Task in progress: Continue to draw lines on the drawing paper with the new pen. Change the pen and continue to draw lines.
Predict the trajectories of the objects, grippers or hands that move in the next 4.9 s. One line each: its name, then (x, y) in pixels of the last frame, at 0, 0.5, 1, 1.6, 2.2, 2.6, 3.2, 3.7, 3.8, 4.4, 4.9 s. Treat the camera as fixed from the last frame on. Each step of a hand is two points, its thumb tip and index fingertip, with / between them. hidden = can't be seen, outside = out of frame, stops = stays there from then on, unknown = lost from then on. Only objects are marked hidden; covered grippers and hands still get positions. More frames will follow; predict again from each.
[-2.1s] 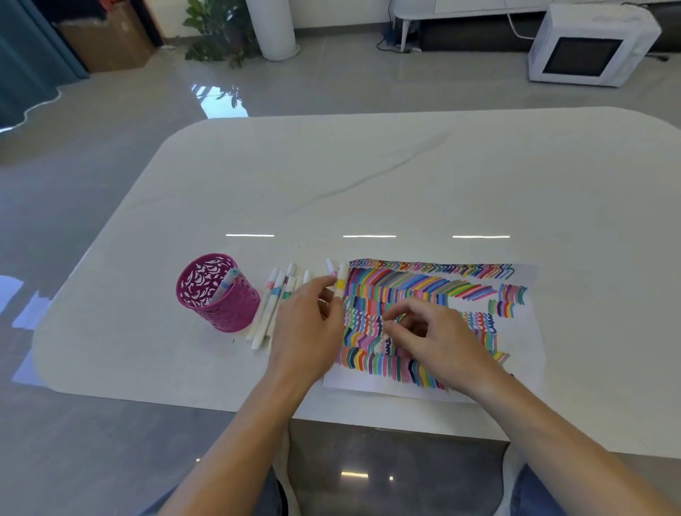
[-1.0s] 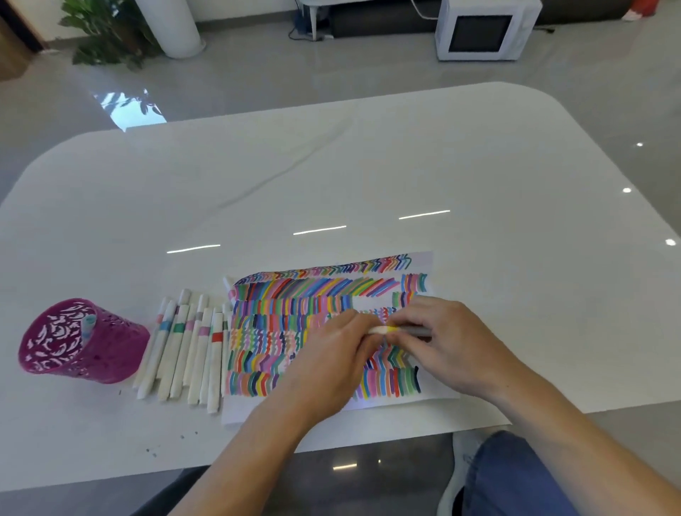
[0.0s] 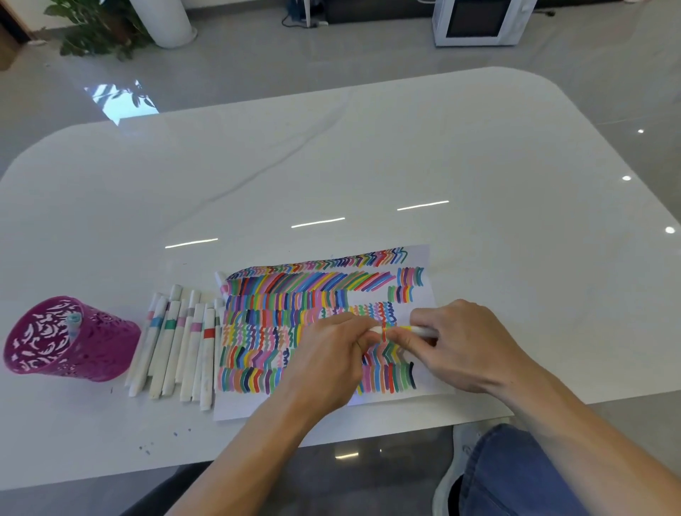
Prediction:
white marker with yellow band: (411, 332) (444, 299) (456, 295) (452, 299) (455, 304) (464, 290) (410, 264) (362, 281) (359, 282) (348, 290) (234, 288)
white cap of yellow marker: (375, 333) (383, 322) (380, 326) (378, 325) (379, 325) (377, 322) (331, 293) (311, 305) (309, 306) (300, 310) (210, 274)
left hand: (373, 326)/(377, 332) (385, 323)/(386, 312) (383, 333)/(382, 316) (382, 332)/(380, 316) (384, 331)/(382, 314) (383, 328)/(384, 311) (336, 299)/(339, 286) (317, 312)/(323, 295) (312, 312)/(318, 293) (304, 313)/(311, 295) (224, 279)/(217, 272)
right hand: (390, 330)/(433, 345) (436, 283)/(423, 259) (438, 279)/(426, 289) (432, 291)/(435, 296) (433, 297)/(441, 305) (441, 282)/(447, 289) (406, 256)/(386, 263) (356, 273)/(351, 283) (352, 276)/(346, 285) (342, 284)/(330, 292) (335, 287)/(336, 286)

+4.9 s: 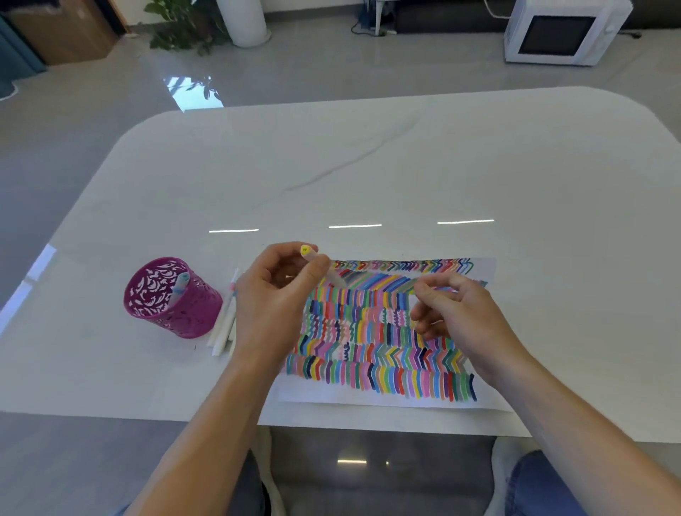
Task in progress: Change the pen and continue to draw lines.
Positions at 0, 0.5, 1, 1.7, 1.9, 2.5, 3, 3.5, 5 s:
white marker with yellow band: (326, 270) (175, 257) (175, 276) (179, 285) stops
white marker with red band: (284, 330) (284, 330) (284, 330) (284, 330) (284, 330) (287, 312) (305, 294) (405, 308) (529, 310)
white cap of yellow marker: (309, 253) (149, 233) (166, 252) (183, 273) stops
white cap of red marker: (286, 297) (286, 297) (286, 297) (286, 297) (286, 297) (289, 297) (309, 269) (381, 286) (454, 329)
left hand: (324, 259)/(318, 252) (145, 245)/(154, 221) (176, 273)/(174, 254) (284, 303)/(277, 285) (299, 308)/(285, 297) (294, 307)/(278, 296) (308, 287)/(304, 253) (393, 290)/(383, 282) (466, 333)/(464, 323)
right hand: (417, 283)/(414, 282) (371, 309)/(373, 304) (370, 308)/(370, 300) (381, 310)/(383, 307) (389, 313)/(393, 310) (400, 310)/(404, 310) (387, 314)/(392, 311) (399, 317)/(397, 304) (537, 298)/(507, 286)

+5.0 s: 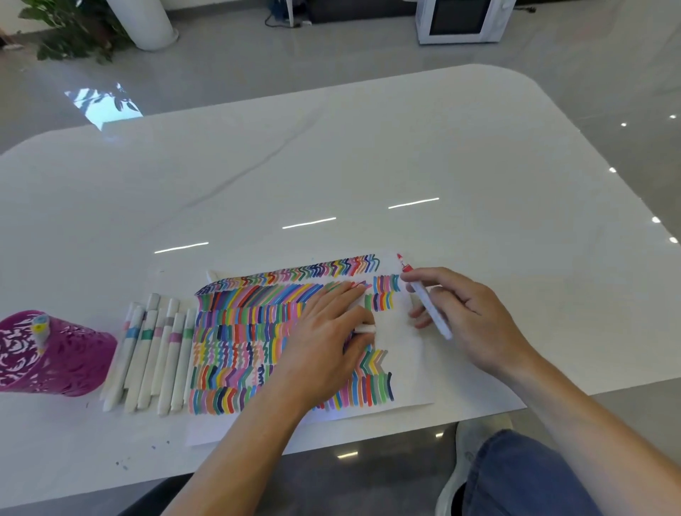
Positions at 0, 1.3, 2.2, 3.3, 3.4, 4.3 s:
white marker with red band: (425, 299) (420, 309) (437, 288) (335, 294) (335, 290) (307, 302)
white cap of red marker: (365, 329) (357, 331) (353, 327) (294, 312) (291, 310) (273, 318)
left hand: (373, 332)/(375, 320) (364, 334)/(368, 320) (360, 330)/(363, 318) (295, 320)/(302, 305) (295, 317)/(300, 299) (281, 324)/(287, 314)
right hand: (434, 285)/(403, 278) (397, 299)/(409, 304) (407, 280)/(417, 280) (339, 282)/(338, 291) (338, 278)/(336, 287) (310, 298)/(305, 302)

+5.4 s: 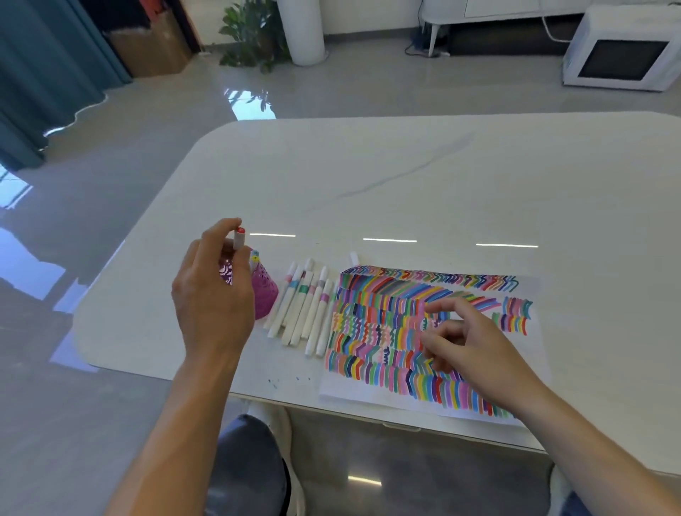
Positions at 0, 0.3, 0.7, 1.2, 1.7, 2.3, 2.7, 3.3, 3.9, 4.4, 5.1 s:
white marker with red band: (238, 243) (245, 265) (249, 269) stops
white marker with pink band: (354, 259) (354, 259) (354, 259) (354, 259) (354, 259) (368, 275) (364, 270) (437, 294) (510, 326) (552, 346) (554, 354)
paper with colorful line drawing: (435, 340) (435, 340) (435, 340) (435, 340) (475, 345) (486, 346) (460, 341) (445, 336) stops
white cap of red marker: (239, 235) (247, 247) (254, 261) stops
white cap of pink marker: (354, 259) (354, 259) (354, 259) (354, 259) (354, 259) (365, 257) (375, 247) (447, 260) (478, 308) (506, 334) (509, 340)
left hand: (246, 242)/(239, 222) (252, 261)/(246, 250) (271, 263)/(260, 234) (335, 297)/(333, 282) (367, 293)/(357, 280) (381, 283)/(374, 274) (359, 277)/(353, 257) (431, 305)/(435, 282) (504, 324)/(495, 293) (520, 332)/(519, 329) (508, 335)/(517, 334)
right hand: (420, 332)/(423, 309) (423, 330)/(425, 309) (424, 328)/(426, 308) (454, 330)/(461, 321) (482, 325)/(496, 330) (493, 327)/(505, 331) (469, 322)/(482, 329) (468, 304)/(461, 304) (505, 313)/(504, 320) (526, 346)/(521, 337) (530, 349)/(542, 357)

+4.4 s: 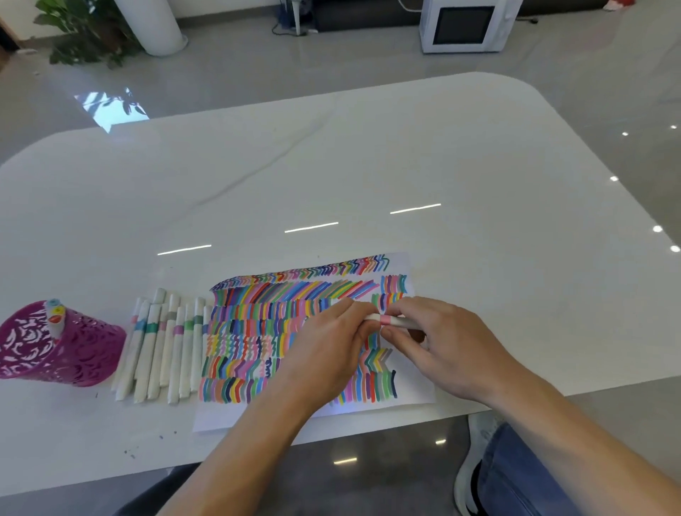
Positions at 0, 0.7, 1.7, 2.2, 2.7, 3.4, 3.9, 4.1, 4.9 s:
white marker with pink band: (406, 322) (404, 332) (429, 297) (448, 302) (444, 301) (450, 302) (454, 276) (427, 272) (347, 290)
white cap of pink marker: (372, 318) (373, 325) (364, 324) (364, 325) (365, 325) (365, 324) (358, 320) (343, 299) (307, 304)
left hand: (376, 318)/(379, 312) (367, 322)/(377, 318) (368, 326)/(374, 316) (367, 327)/(372, 319) (367, 327)/(371, 316) (368, 327)/(372, 314) (366, 322)/(369, 309) (350, 304)/(353, 290) (310, 310)/(317, 288)
right hand: (382, 330)/(382, 319) (376, 338)/(396, 338) (416, 298)/(411, 282) (417, 293)/(431, 297) (416, 292)/(429, 301) (420, 301)/(438, 309) (420, 273)/(430, 273) (400, 272)/(395, 274) (345, 284)/(339, 292)

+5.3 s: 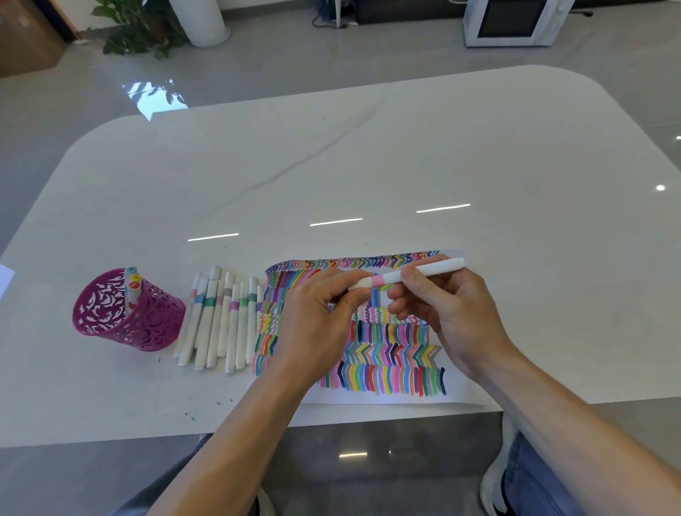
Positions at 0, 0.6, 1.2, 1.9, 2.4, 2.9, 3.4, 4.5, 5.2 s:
white marker with pink band: (409, 273) (357, 267) (175, 279) (52, 278) (123, 292) (128, 294) stops
white marker with teal band: (259, 315) (259, 315) (259, 315) (259, 315) (259, 315) (259, 315) (261, 309) (272, 304) (326, 323)
white cap of pink marker: (361, 283) (315, 257) (152, 255) (43, 268) (121, 290) (127, 288) (133, 286) stops
left hand: (366, 288)/(372, 269) (325, 261)/(326, 257) (151, 257)/(159, 236) (32, 275)/(33, 242) (121, 291)/(118, 275) (148, 288)/(135, 266) (258, 306)/(255, 291) (272, 295)/(266, 274) (322, 310)/(320, 281)
right hand: (406, 270)/(398, 276) (389, 286)/(389, 286) (353, 319)/(347, 323) (332, 316)/(325, 321) (334, 316)/(327, 320) (336, 315)/(330, 319) (355, 316)/(347, 322) (350, 316)/(344, 322) (337, 305)/(334, 311)

